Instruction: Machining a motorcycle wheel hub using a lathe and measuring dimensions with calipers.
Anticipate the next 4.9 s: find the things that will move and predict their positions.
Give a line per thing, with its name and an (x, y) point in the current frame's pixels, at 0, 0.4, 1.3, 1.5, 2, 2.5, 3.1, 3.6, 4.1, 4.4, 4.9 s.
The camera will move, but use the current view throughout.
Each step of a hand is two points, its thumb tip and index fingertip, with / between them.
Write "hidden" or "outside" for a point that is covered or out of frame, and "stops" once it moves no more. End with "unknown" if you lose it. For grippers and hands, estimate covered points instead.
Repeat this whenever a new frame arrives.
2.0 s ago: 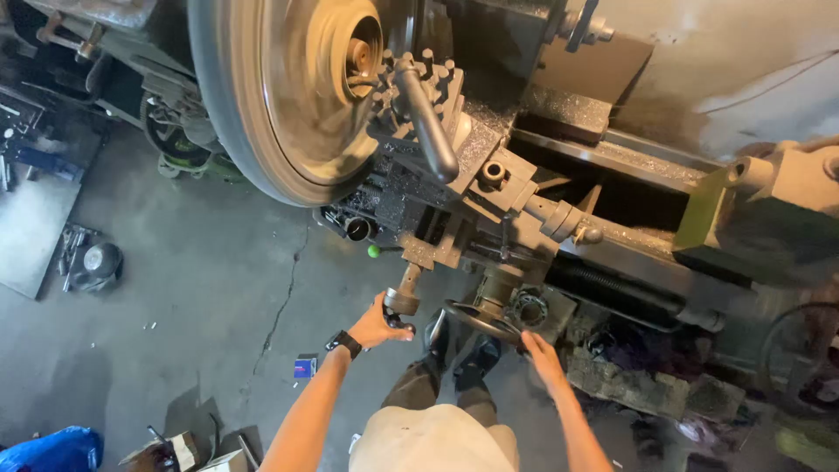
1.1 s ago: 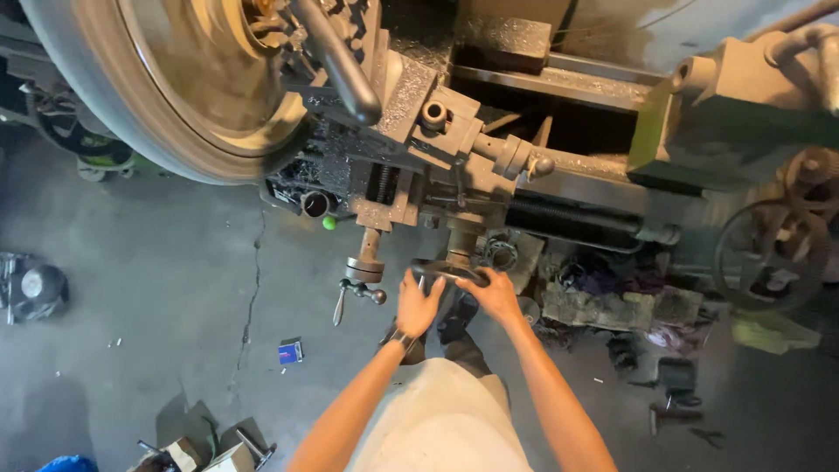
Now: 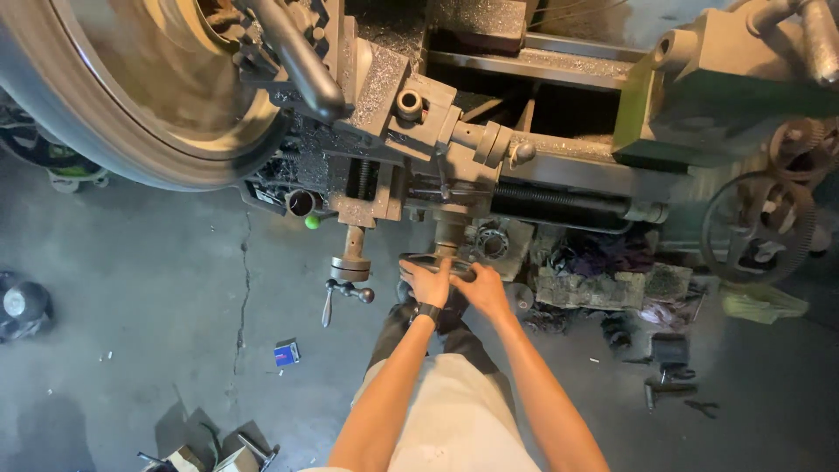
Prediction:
left hand: (446, 262)/(397, 262) (420, 260)/(398, 261) (423, 258)/(400, 263) (418, 259)/(398, 262) (445, 261)/(393, 263) (417, 258)/(399, 261) (443, 261)/(393, 262) (416, 257)/(399, 261) (422, 253)/(391, 259) (431, 260)/(391, 261) (413, 255)/(399, 262)
right hand: (450, 281)/(468, 272) (469, 284)/(480, 268) (458, 283)/(469, 271) (458, 284)/(473, 274) (440, 278)/(459, 270) (463, 283)/(472, 271) (444, 277)/(466, 274) (464, 282)/(472, 270) (444, 279)/(463, 275) (436, 279)/(461, 268) (461, 280)/(468, 273)

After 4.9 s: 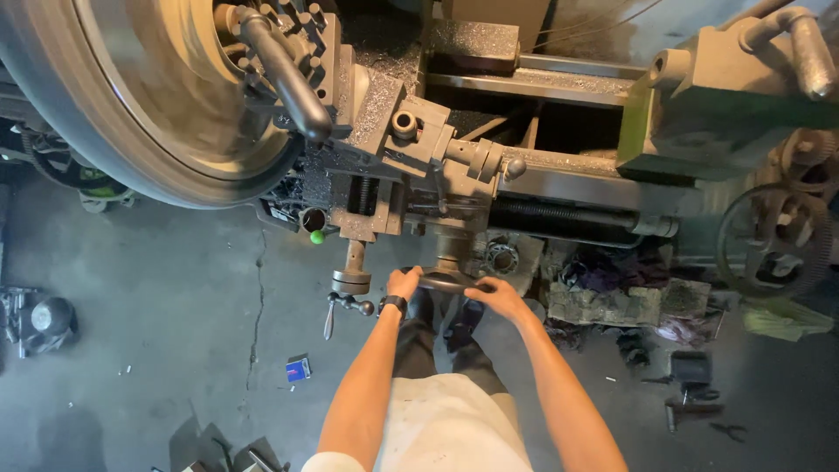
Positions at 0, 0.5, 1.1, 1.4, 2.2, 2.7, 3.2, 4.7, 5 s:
left hand: (420, 269)/(407, 276) (451, 274)/(401, 275) (424, 271)/(410, 275) (424, 267)/(402, 278) (436, 273)/(439, 276) (429, 267)/(436, 272) (435, 294)/(434, 298) (380, 309)/(337, 278) (379, 309)/(336, 276)
right hand: (467, 294)/(474, 287) (449, 289)/(468, 282) (459, 296)/(471, 291) (450, 293)/(468, 291) (468, 296)/(480, 289) (456, 294)/(474, 291) (448, 292)/(470, 289) (435, 289)/(455, 284) (433, 288)/(460, 288)

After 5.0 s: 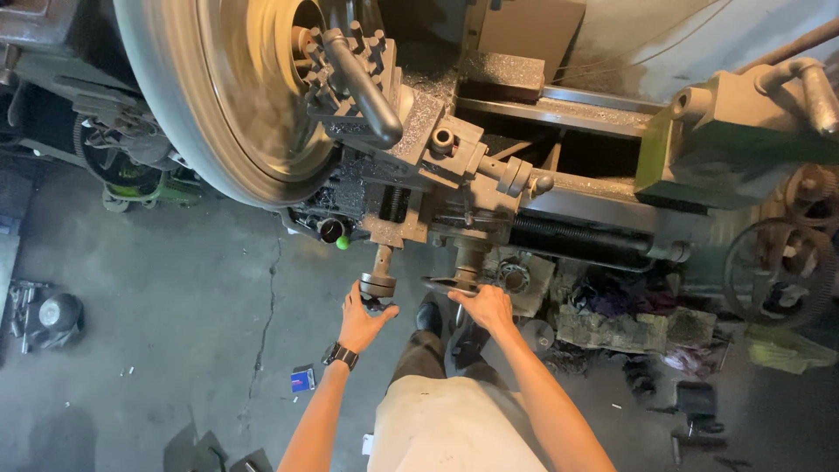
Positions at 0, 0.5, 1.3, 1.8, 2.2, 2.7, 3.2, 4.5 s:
left hand: (396, 312)/(356, 279) (393, 312)/(361, 281) (452, 300)/(441, 286) (467, 300)/(461, 292) (442, 302)/(433, 284) (466, 303)/(448, 289) (448, 300)/(441, 280) (456, 303)/(442, 292)
right hand: (450, 295)/(475, 297) (492, 281)/(506, 292) (493, 293)/(492, 292) (475, 284)/(496, 290) (487, 292)/(487, 290) (482, 283)/(486, 286) (489, 291)/(488, 292) (493, 294)/(492, 294)

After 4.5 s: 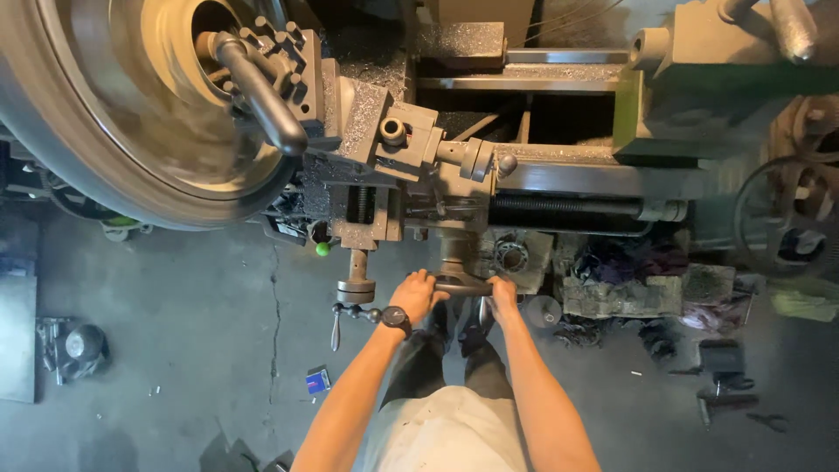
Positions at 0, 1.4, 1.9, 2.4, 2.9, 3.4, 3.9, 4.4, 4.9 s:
left hand: (446, 294)/(431, 285) (463, 290)/(451, 283) (440, 296)/(428, 277) (468, 299)/(445, 286) (440, 296)/(432, 274) (374, 317)/(344, 286) (380, 313)/(335, 281) (452, 277)/(455, 283) (431, 277)/(439, 281)
right hand: (490, 277)/(490, 277) (472, 270)/(499, 273) (492, 278)/(491, 279) (483, 270)/(497, 277) (489, 282)/(493, 278) (477, 300)/(484, 285) (470, 294)/(475, 287) (454, 294)/(466, 285) (471, 300)/(480, 291)

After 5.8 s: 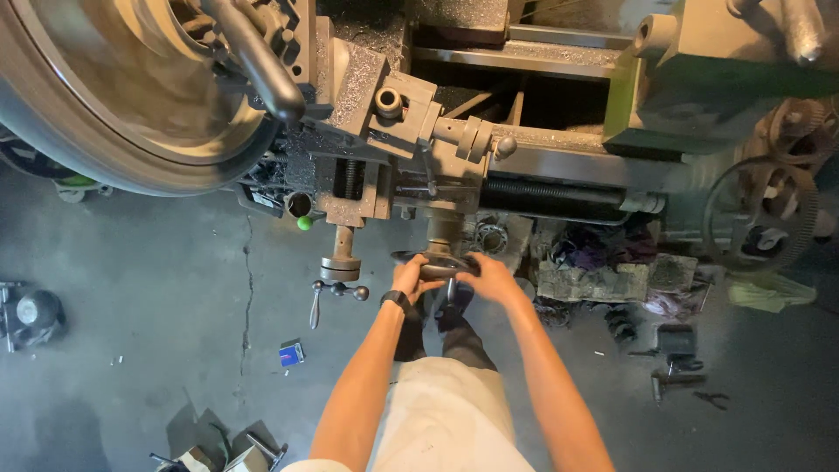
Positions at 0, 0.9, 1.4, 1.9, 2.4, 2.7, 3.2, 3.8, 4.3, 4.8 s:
left hand: (424, 256)/(429, 265) (434, 257)/(432, 266) (416, 253)/(423, 256) (444, 254)/(439, 263) (424, 257)/(430, 261) (416, 255)/(423, 258) (442, 256)/(424, 268) (419, 255)/(419, 263) (439, 258)/(391, 258) (421, 255)/(396, 258)
right hand: (456, 277)/(469, 255) (436, 273)/(466, 264) (455, 276)/(466, 274) (443, 271)/(467, 259) (464, 279)/(480, 257) (455, 278)/(472, 269) (437, 272)/(464, 266) (456, 278)/(468, 274) (440, 275)/(463, 263) (450, 277)/(463, 258)

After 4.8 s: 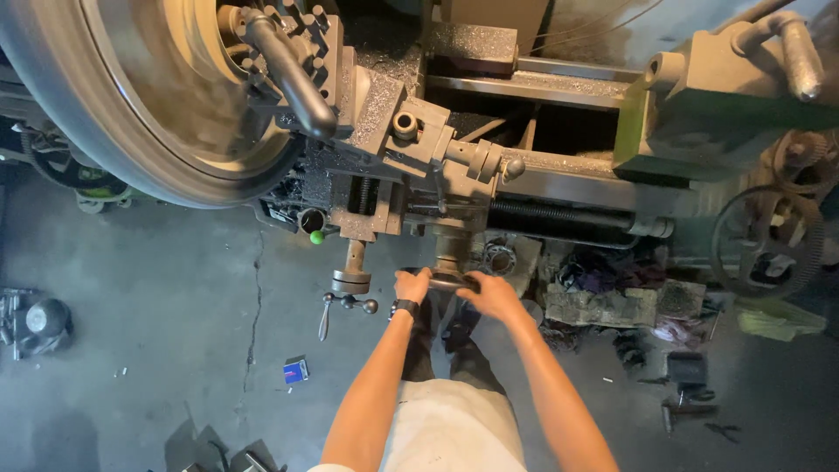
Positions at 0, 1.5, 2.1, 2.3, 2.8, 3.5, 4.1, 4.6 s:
left hand: (429, 271)/(403, 274) (423, 269)/(409, 274) (437, 272)/(397, 272) (431, 271)/(401, 274) (421, 270)/(407, 275) (441, 270)/(397, 274) (426, 270)/(407, 273) (412, 291)/(399, 272)
right hand: (456, 293)/(470, 274) (457, 293)/(473, 292) (437, 288)/(459, 277) (441, 293)/(455, 278) (462, 293)/(470, 293) (443, 290)/(467, 285) (428, 289)/(453, 285) (443, 289)/(469, 278)

